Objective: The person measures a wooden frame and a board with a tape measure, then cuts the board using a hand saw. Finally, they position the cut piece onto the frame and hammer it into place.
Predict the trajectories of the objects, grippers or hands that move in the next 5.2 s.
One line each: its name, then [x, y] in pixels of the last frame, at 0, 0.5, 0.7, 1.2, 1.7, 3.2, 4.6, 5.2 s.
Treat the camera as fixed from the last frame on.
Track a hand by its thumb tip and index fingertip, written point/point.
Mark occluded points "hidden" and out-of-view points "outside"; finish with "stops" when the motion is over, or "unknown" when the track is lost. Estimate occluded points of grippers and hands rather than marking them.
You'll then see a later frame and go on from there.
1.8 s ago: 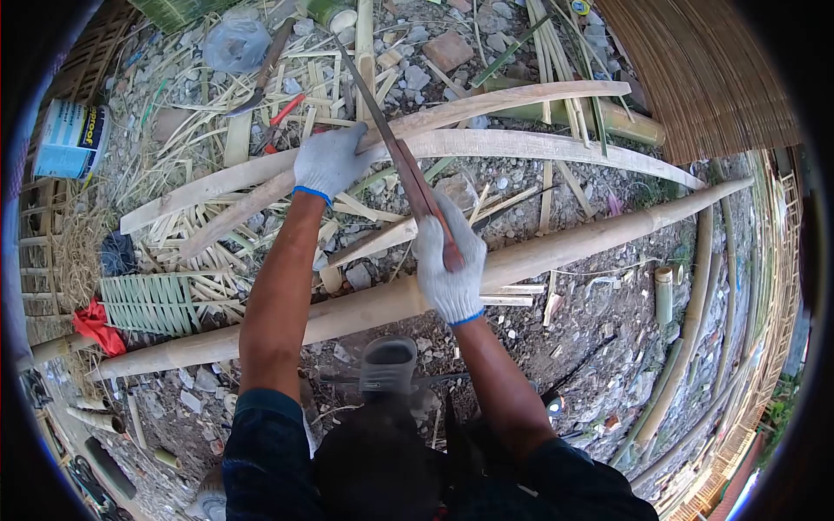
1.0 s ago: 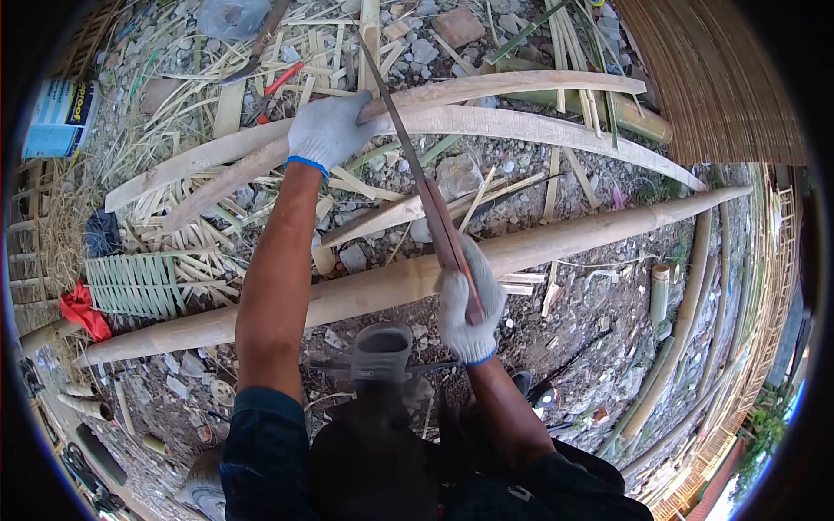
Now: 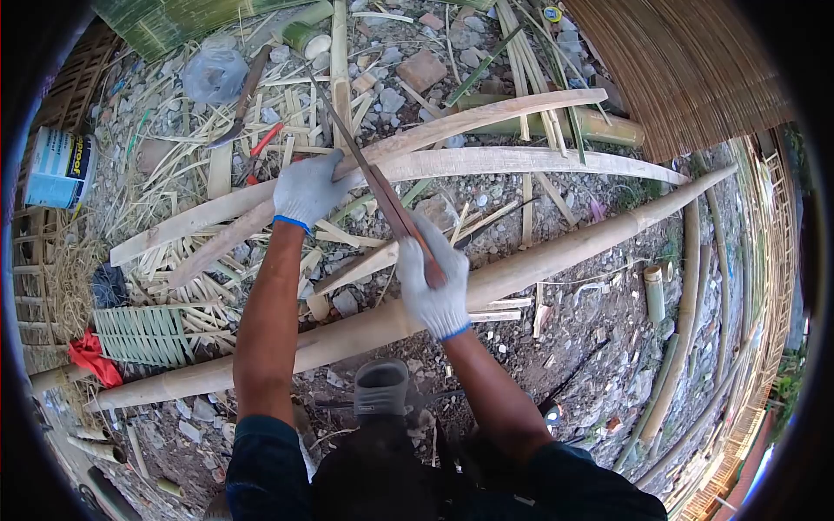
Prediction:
hand saw with wooden handle: [373, 178] [370, 174] [407, 246] [406, 249] [405, 245] [369, 175] [373, 183] [411, 258]
shorter wooden board: [369, 155] [367, 155] [365, 158] [354, 163] [352, 162] [368, 154] [356, 161] [361, 158]
right hand: [409, 252]/[412, 223] [404, 240]/[411, 217] [432, 316]/[441, 284] [432, 316]/[438, 285] [431, 314]/[438, 281] [404, 243]/[410, 218] [411, 251]/[411, 228] [437, 321]/[440, 290]

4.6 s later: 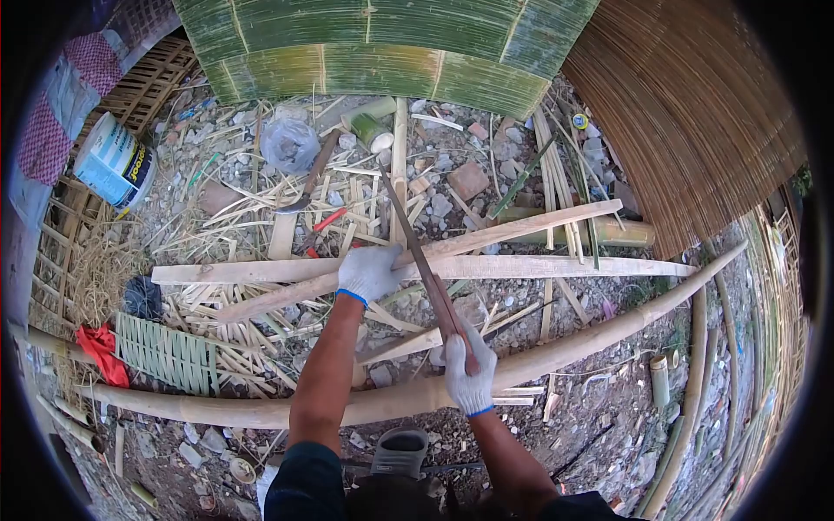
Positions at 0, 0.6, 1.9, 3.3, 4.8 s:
hand saw with wooden handle: [430, 279] [451, 342] [433, 290] [438, 306] [432, 272]
left hand: [404, 268]/[394, 258] [403, 269]/[396, 254] [406, 266]/[393, 256] [400, 266]/[395, 249] [278, 251]/[271, 219]
right hand: [455, 336]/[455, 318] [467, 394]/[470, 370] [444, 349]/[454, 320] [453, 366]/[460, 337] [440, 337]/[453, 302]

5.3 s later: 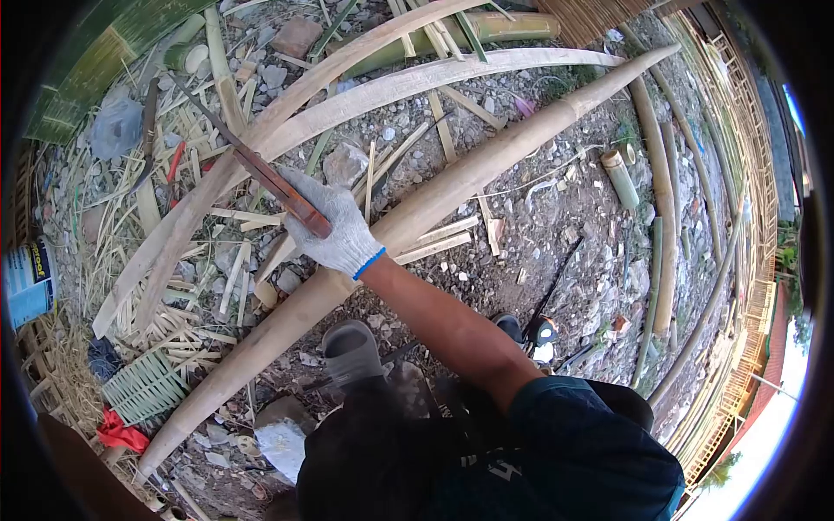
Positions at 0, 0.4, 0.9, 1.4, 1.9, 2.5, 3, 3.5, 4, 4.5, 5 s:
hand saw with wooden handle: [245, 154] [242, 155] [248, 152] [247, 149] [278, 179] [282, 188] [295, 199] [286, 188] [261, 170] [230, 141] [229, 140]
right hand: [295, 225]/[291, 174] [291, 220]/[284, 171] [294, 212]/[288, 168] [295, 214]/[289, 170] [321, 245]/[317, 198] [321, 253]/[314, 202] [338, 260]/[326, 216] [324, 243]/[316, 200] [309, 232]/[302, 191] [279, 200]/[271, 161] [279, 197]/[270, 158]

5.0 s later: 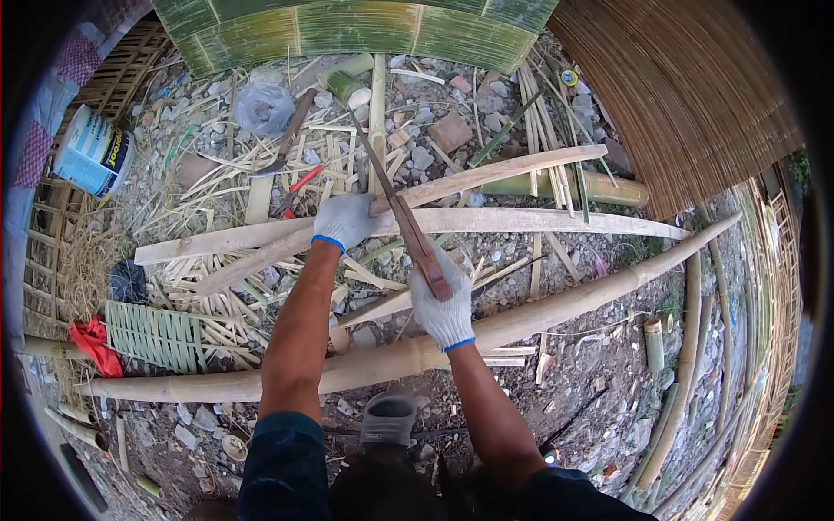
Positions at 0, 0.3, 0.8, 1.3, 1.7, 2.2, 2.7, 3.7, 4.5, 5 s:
hand saw with wooden handle: [397, 206] [418, 258] [414, 242] [400, 211] [409, 234] [399, 210] [396, 196] [401, 214] [398, 202] [385, 183]
left hand: [382, 217]/[368, 208] [381, 218]/[369, 209] [385, 219]/[370, 209] [385, 217]/[371, 208] [383, 218]/[369, 207] [386, 218]/[373, 207] [380, 216]/[368, 204] [384, 220]/[369, 206] [387, 221]/[374, 215] [373, 199]/[364, 203]
right hand: [418, 274]/[424, 240] [438, 326]/[442, 286] [433, 306]/[436, 278] [419, 277]/[426, 243] [423, 299]/[434, 264] [422, 277]/[429, 243] [417, 271]/[421, 237] [419, 281]/[428, 245] [418, 267]/[426, 236] [398, 246]/[409, 215]

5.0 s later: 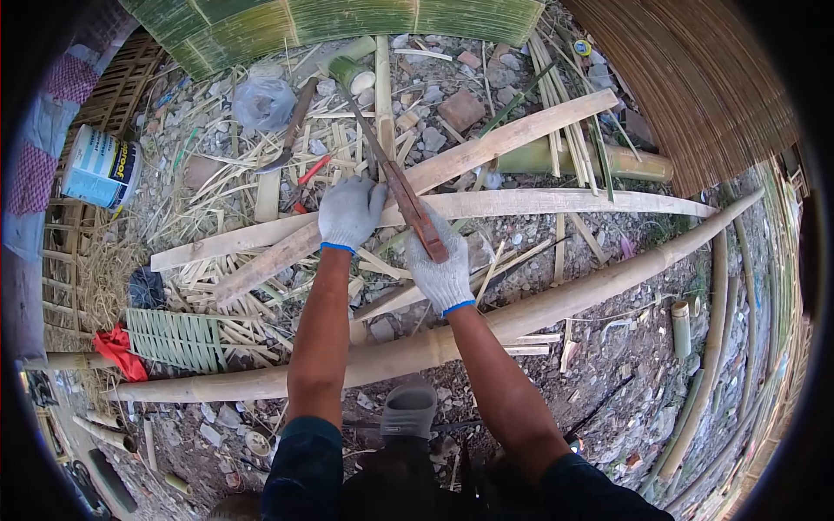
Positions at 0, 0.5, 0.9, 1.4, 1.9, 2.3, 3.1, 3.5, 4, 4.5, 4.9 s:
hand saw with wooden handle: [391, 171] [414, 234] [413, 230] [413, 230] [429, 260] [434, 262] [414, 217] [413, 215] [426, 245] [430, 250] [432, 261]
right hand: [410, 236]/[419, 203] [434, 309]/[448, 266] [439, 311]/[450, 269] [436, 309]/[447, 263] [445, 329]/[459, 283] [450, 322]/[460, 283] [434, 292]/[444, 250] [438, 295]/[445, 250] [448, 322]/[458, 284] [449, 321]/[461, 287] [452, 333]/[457, 295]

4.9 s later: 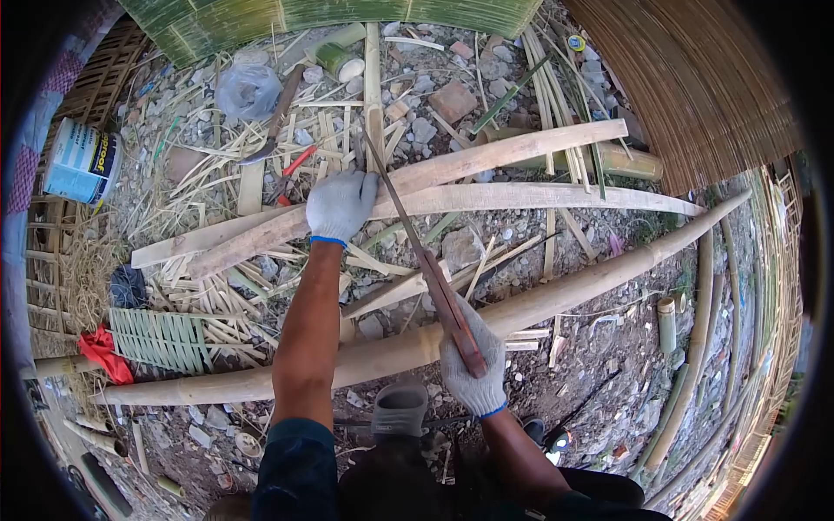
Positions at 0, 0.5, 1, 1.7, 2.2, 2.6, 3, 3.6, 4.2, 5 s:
hand saw with wooden handle: [425, 259] [408, 217] [392, 184] [417, 238] [393, 183] [396, 192] [410, 224] [420, 236] [394, 189] [397, 179]
right hand: [446, 333]/[451, 294] [430, 295]/[435, 255] [417, 267]/[423, 231] [433, 311]/[442, 272] [418, 270]/[423, 231] [416, 270]/[426, 232] [431, 299]/[443, 258] [438, 305]/[447, 268] [416, 263]/[424, 224] [416, 254]/[424, 216]

